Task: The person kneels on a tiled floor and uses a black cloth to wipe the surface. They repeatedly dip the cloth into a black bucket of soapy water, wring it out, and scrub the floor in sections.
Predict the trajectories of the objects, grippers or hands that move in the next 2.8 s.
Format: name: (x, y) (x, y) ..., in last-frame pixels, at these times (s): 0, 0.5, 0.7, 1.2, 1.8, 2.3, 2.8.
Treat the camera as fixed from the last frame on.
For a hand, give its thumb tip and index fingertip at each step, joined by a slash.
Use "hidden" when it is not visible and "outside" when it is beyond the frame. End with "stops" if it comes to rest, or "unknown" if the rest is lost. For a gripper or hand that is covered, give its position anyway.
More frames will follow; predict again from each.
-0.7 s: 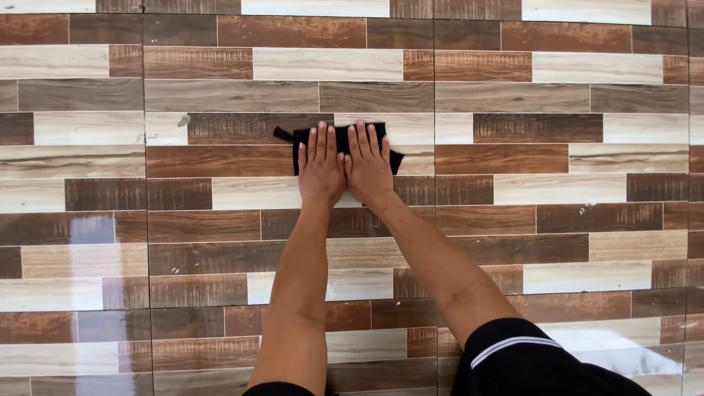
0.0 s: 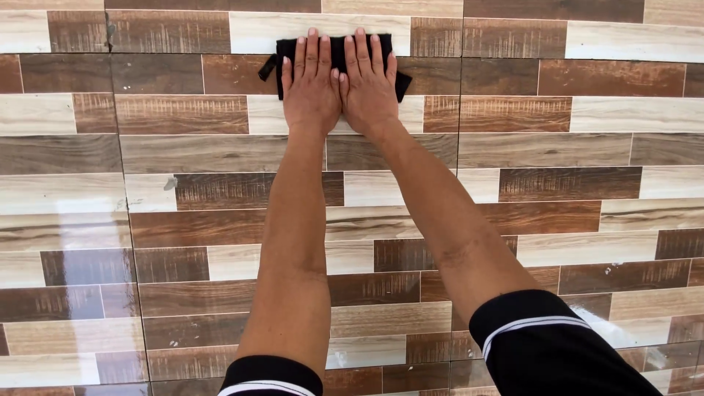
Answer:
black cloth: (338, 64) (335, 72) (337, 106) (339, 225) (334, 326) (323, 227) (306, 110)
left hand: (336, 69)/(324, 35) (334, 80)/(318, 46) (337, 114)/(321, 80) (339, 232)/(328, 202) (335, 339)/(324, 308) (324, 238)/(312, 206) (306, 117)/(292, 82)
right hand: (341, 71)/(349, 37) (339, 82)/(345, 47) (342, 116)/(348, 81) (345, 237)/(347, 204) (341, 331)/(343, 304) (329, 237)/(332, 206) (312, 121)/(313, 84)

